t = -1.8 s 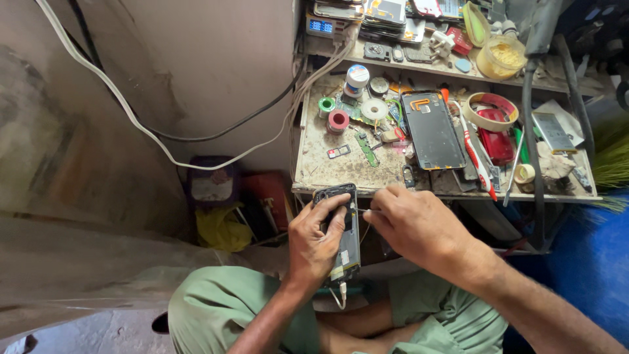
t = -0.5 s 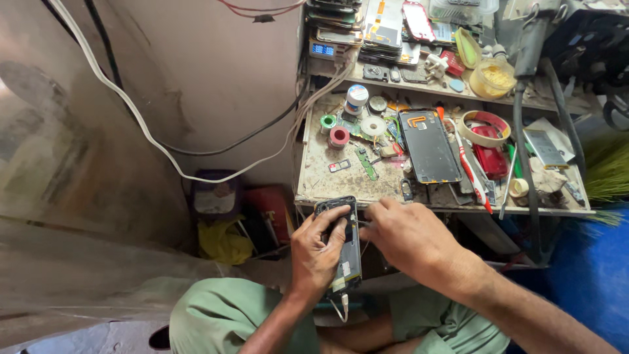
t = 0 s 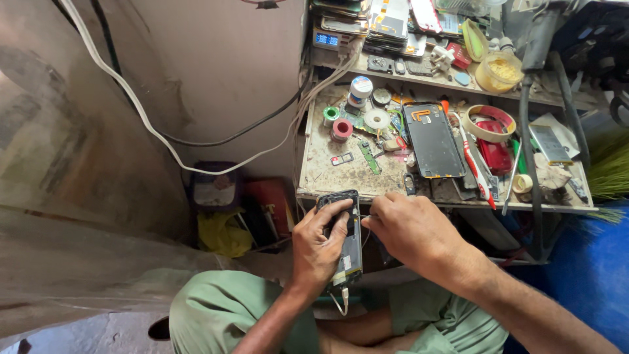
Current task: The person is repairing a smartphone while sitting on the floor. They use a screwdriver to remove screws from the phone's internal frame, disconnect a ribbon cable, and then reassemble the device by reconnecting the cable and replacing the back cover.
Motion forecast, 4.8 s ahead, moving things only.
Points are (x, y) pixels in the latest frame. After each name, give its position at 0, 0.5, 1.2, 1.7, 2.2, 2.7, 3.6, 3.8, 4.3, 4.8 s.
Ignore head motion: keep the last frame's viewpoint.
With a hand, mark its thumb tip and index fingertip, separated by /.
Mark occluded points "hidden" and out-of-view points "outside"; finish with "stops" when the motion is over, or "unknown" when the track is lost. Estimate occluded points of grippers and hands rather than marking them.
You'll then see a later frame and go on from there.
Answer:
opened black smartphone: (342, 238) (341, 238) (341, 238) (342, 239) (346, 243) (344, 230) (329, 222) stops
small precision screwdriver: (370, 216) (369, 216) (376, 218) (377, 219) (389, 236) (386, 232) (399, 190) (403, 196) (373, 216) (368, 216)
left hand: (347, 217)/(349, 200) (346, 217)/(349, 199) (346, 216)/(349, 198) (346, 217)/(350, 199) (349, 216)/(351, 203) (345, 219)/(345, 210) (329, 210)/(294, 170) (329, 211)/(305, 173) (339, 214)/(336, 200) (336, 212)/(336, 207)
right hand: (366, 226)/(379, 218) (365, 225)/(380, 217) (367, 226)/(378, 211) (366, 226)/(378, 215) (371, 246)/(374, 234) (369, 237)/(363, 225) (389, 189)/(394, 178) (391, 199)/(394, 187) (372, 217)/(368, 210) (368, 218)/(366, 209)

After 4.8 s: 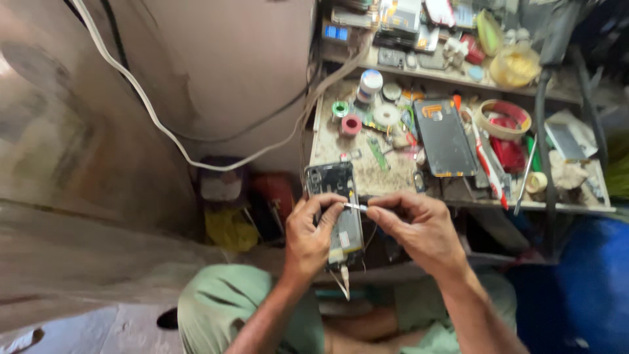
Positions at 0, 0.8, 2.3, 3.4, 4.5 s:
small precision screwdriver: (374, 210) (380, 210) (384, 203) (355, 196) hidden
left hand: (341, 206)/(342, 201) (343, 206)/(344, 201) (340, 206)/(325, 175) (342, 208)/(307, 164) (340, 206)/(301, 164)
right hand: (374, 213)/(372, 203) (372, 215)/(373, 204) (372, 207)/(373, 193) (351, 202)/(363, 197) (346, 206)/(355, 185)

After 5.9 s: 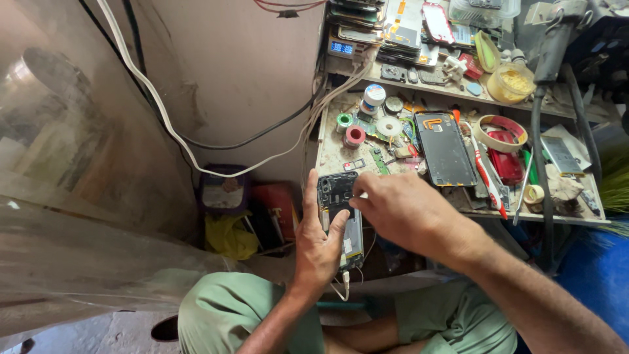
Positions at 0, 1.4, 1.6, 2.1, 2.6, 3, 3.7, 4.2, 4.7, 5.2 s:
small precision screwdriver: hidden (408, 204) (391, 212) (382, 216) (384, 217) (388, 212) (358, 211) (356, 211) (339, 207) (331, 207)
left hand: (346, 212)/(310, 170) (350, 213)/(348, 199) (351, 214)/(349, 200) (349, 213)/(349, 207) (349, 216)/(349, 209) (348, 215)/(347, 201) (350, 213)/(304, 168) (348, 214)/(303, 172) (340, 223)/(302, 174) (338, 221)/(298, 177)
right hand: (355, 204)/(362, 189) (396, 209)/(400, 194) (387, 218)/(388, 204) (377, 222)/(379, 209) (373, 226)/(374, 211) (379, 220)/(381, 206) (347, 219)/(347, 204) (344, 220)/(345, 206) (338, 217)/(349, 203) (331, 221)/(342, 205)

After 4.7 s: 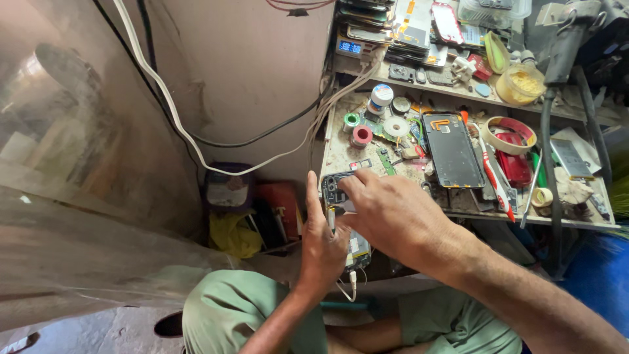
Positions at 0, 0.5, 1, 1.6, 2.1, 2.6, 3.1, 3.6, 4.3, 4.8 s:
small precision screwdriver: (346, 206) (338, 206) hidden hidden hidden hidden (369, 180) (422, 185) (414, 180) (410, 187)
left hand: (346, 222)/(309, 173) (344, 220)/(305, 176) (341, 226)/(306, 177) (345, 221)/(305, 176) (345, 220)/(304, 179) (349, 223)/(305, 180) (351, 215)/(305, 175) (349, 214)/(306, 172) (353, 216)/(355, 205) (353, 216)/(356, 201)
right hand: (344, 216)/(356, 202) (338, 219)/(349, 204) (340, 221)/(344, 201) (346, 221)/(335, 190) (339, 219)/(341, 198) (335, 223)/(338, 194) (362, 183)/(376, 178) (406, 186)/(412, 175) (398, 181)/(403, 170) (391, 200)/(379, 183)

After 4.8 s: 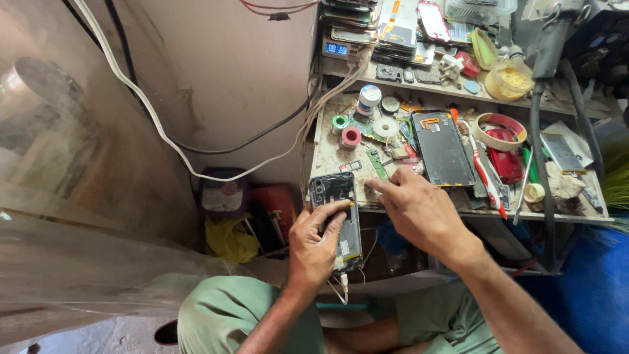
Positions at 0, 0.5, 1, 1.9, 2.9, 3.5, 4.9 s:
small precision screwdriver: (402, 185) (399, 192) (403, 189) hidden (404, 203) (363, 190) (340, 185)
right hand: (383, 198)/(370, 182) (391, 196)/(385, 180) (390, 191)/(389, 178) (396, 200)/(378, 187) (394, 207)/(393, 193) (355, 196)/(357, 179) (335, 192)/(332, 181)

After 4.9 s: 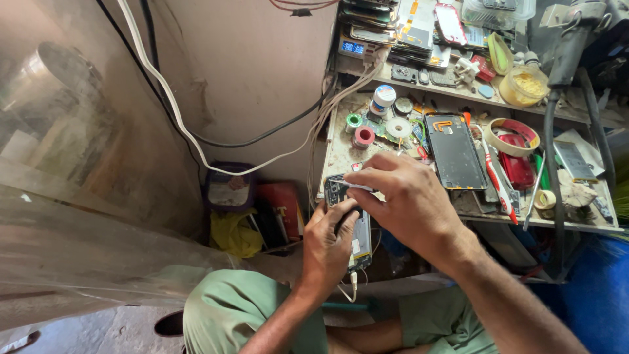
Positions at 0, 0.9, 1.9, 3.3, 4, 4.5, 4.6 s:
small precision screwdriver: (358, 186) hidden (345, 178) (343, 178) (415, 198) (412, 202) (412, 202)
right hand: (352, 192)/(349, 181) (336, 184)/(354, 172) (335, 182)/(342, 162) (334, 180)/(338, 156) (402, 198)/(406, 189) (404, 206)/(408, 193) (403, 206)/(406, 194)

